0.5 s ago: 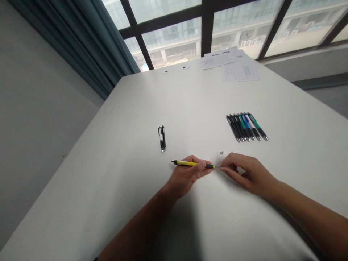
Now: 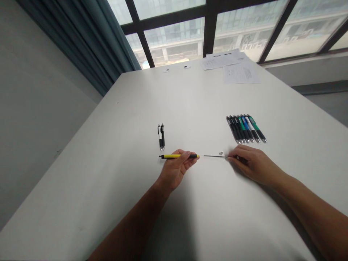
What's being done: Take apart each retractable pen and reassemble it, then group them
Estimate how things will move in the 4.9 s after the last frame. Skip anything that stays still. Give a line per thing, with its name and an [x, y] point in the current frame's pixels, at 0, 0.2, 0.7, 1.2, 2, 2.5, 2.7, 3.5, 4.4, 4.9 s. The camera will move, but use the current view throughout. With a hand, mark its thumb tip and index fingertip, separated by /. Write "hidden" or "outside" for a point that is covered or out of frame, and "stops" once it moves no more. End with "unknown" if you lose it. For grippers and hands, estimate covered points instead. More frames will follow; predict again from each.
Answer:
yellow pen with black grip: [179, 157] [183, 159] [182, 161] [182, 161] [183, 160] [197, 166] [198, 167] [208, 166] [207, 165] [202, 156]
thin ink refill: [215, 156] [214, 157] [209, 161] [209, 162] [217, 160] [216, 158] [216, 158] [216, 158] [217, 159] [227, 149]
left hand: [192, 152]/[187, 158] [196, 156]/[193, 156] [200, 160]/[195, 163] [198, 158]/[193, 161] [198, 156]/[189, 161] [210, 170]/[201, 168] [213, 172]/[203, 169] [200, 170]/[199, 163] [201, 167]/[199, 158] [198, 161]/[199, 162]
right hand: [230, 159]/[229, 161] [230, 159]/[230, 162] [231, 162]/[231, 165] [230, 161]/[228, 161] [231, 161]/[231, 163] [219, 174]/[217, 173] [218, 174]/[217, 174] [227, 166]/[223, 165] [232, 159]/[231, 160] [239, 156]/[245, 158]

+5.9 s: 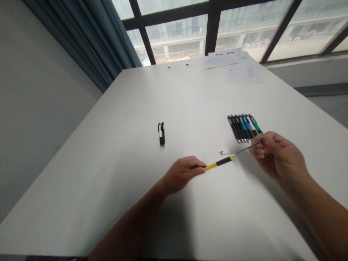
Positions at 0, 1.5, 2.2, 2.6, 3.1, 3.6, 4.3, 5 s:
silver pen tip cone: [221, 152] [221, 152] [221, 152] [221, 152] [221, 152] [226, 154] [234, 157] [234, 155]
small pen spring: [226, 154] [226, 154] [234, 152] [238, 153] hidden hidden hidden hidden
left hand: [205, 170]/[206, 173] [207, 168]/[208, 166] [203, 164]/[204, 163] stops
right hand: [262, 137]/[263, 145] [229, 160]/[227, 152] [240, 154]/[240, 152] [239, 158]/[241, 153] [233, 164]/[233, 157] [227, 157]/[225, 157] [235, 158]/[235, 157] [234, 157]/[233, 156]

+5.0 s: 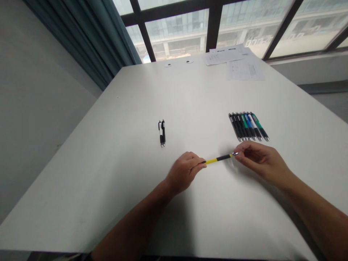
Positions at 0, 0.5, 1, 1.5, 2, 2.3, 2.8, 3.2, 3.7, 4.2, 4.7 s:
yellow pen with black grip: [212, 161] [212, 161] [212, 161] [212, 160] [212, 163] [213, 163] [212, 163] [212, 164] [211, 163] [210, 171] [211, 173]
left hand: [205, 165]/[206, 163] [205, 165]/[206, 163] [205, 165]/[206, 163] [205, 165]/[206, 163] [206, 167]/[207, 165] [206, 166]/[207, 164] [205, 164]/[205, 162] [203, 163]/[204, 160] [204, 163]/[203, 159] [208, 165]/[202, 143] [210, 164]/[207, 147]
right hand: [235, 156]/[235, 155] [234, 156]/[234, 155] [235, 156]/[235, 155] [234, 156]/[235, 156] [231, 158]/[239, 168] [231, 159]/[237, 166] [228, 158]/[245, 173] [226, 159]/[238, 173] [225, 163]/[237, 175] [215, 189]/[213, 196] [214, 189]/[212, 196]

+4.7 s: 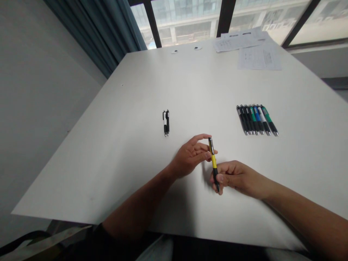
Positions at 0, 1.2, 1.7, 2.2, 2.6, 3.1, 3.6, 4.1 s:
yellow pen with black grip: [214, 162] [222, 128] [238, 119] stops
black retractable pen: [168, 122] [168, 122] [168, 122] [168, 122] [168, 122] [168, 124] [210, 144] [216, 141]
left hand: [213, 155]/[211, 138] [204, 144]/[193, 133] [204, 148]/[198, 138] [203, 150]/[202, 142] [169, 133]/[164, 130] [168, 133]/[167, 133] [194, 144]/[195, 145] [196, 142]/[195, 141]
right hand: [216, 178]/[213, 185] [230, 147]/[232, 154] [240, 135]/[243, 143] [241, 135]/[245, 143] [236, 141]/[246, 151] [234, 144]/[245, 153] [232, 147]/[231, 141] [237, 145]/[239, 140]

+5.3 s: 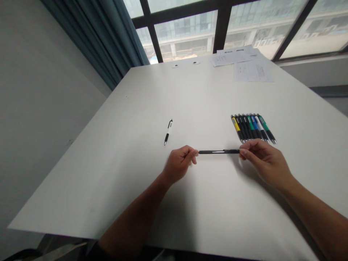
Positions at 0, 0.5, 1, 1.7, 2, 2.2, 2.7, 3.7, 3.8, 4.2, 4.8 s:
black retractable pen: [219, 152] [219, 154] [219, 156] [226, 159] [230, 176] [224, 167] [213, 167] [225, 173] [207, 167] [197, 186] [198, 180]
left hand: [197, 150]/[197, 158] [197, 149]/[195, 162] [197, 150]/[192, 166] [210, 165]/[208, 174] [226, 196]/[229, 191] [213, 173]/[221, 166] [199, 149]/[204, 150] [231, 198]/[230, 189] [226, 186]/[220, 179] [223, 180]/[208, 185] [221, 175]/[204, 183]
right hand: [240, 151]/[243, 151] [239, 150]/[243, 151] [239, 150]/[242, 151] [241, 146]/[243, 148] [240, 150]/[236, 156] [241, 150]/[238, 156] [227, 185]/[225, 186] [233, 168]/[230, 168] [228, 176]/[228, 181] [223, 172]/[234, 192] [222, 177]/[224, 175]

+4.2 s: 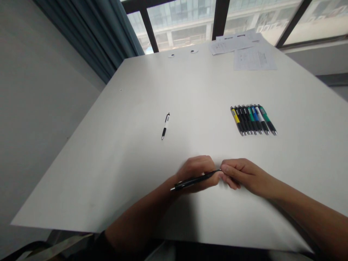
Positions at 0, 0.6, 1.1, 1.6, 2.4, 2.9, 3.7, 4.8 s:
black retractable pen: [195, 181] [195, 174] [194, 172] [192, 167] [187, 158] [189, 160] [183, 156] [174, 150]
silver pen tip cone: hidden hidden [220, 165] [221, 165] [229, 151] stops
small pen spring: hidden hidden hidden hidden hidden [220, 160] [226, 155] [227, 152]
thin ink refill: hidden hidden hidden hidden hidden hidden [212, 155] [223, 154]
left hand: [221, 173]/[206, 179] [219, 168]/[202, 177] [217, 165]/[211, 179] [216, 162]/[213, 178] [208, 151]/[217, 162] [211, 154]/[218, 163] [202, 150]/[207, 158] [190, 140]/[197, 145]
right hand: [221, 166]/[233, 185] [220, 170]/[222, 168] [220, 168]/[218, 167] [223, 165]/[219, 169] [231, 155]/[227, 154] [226, 159]/[222, 156] [234, 156]/[234, 159] [240, 156]/[244, 161]

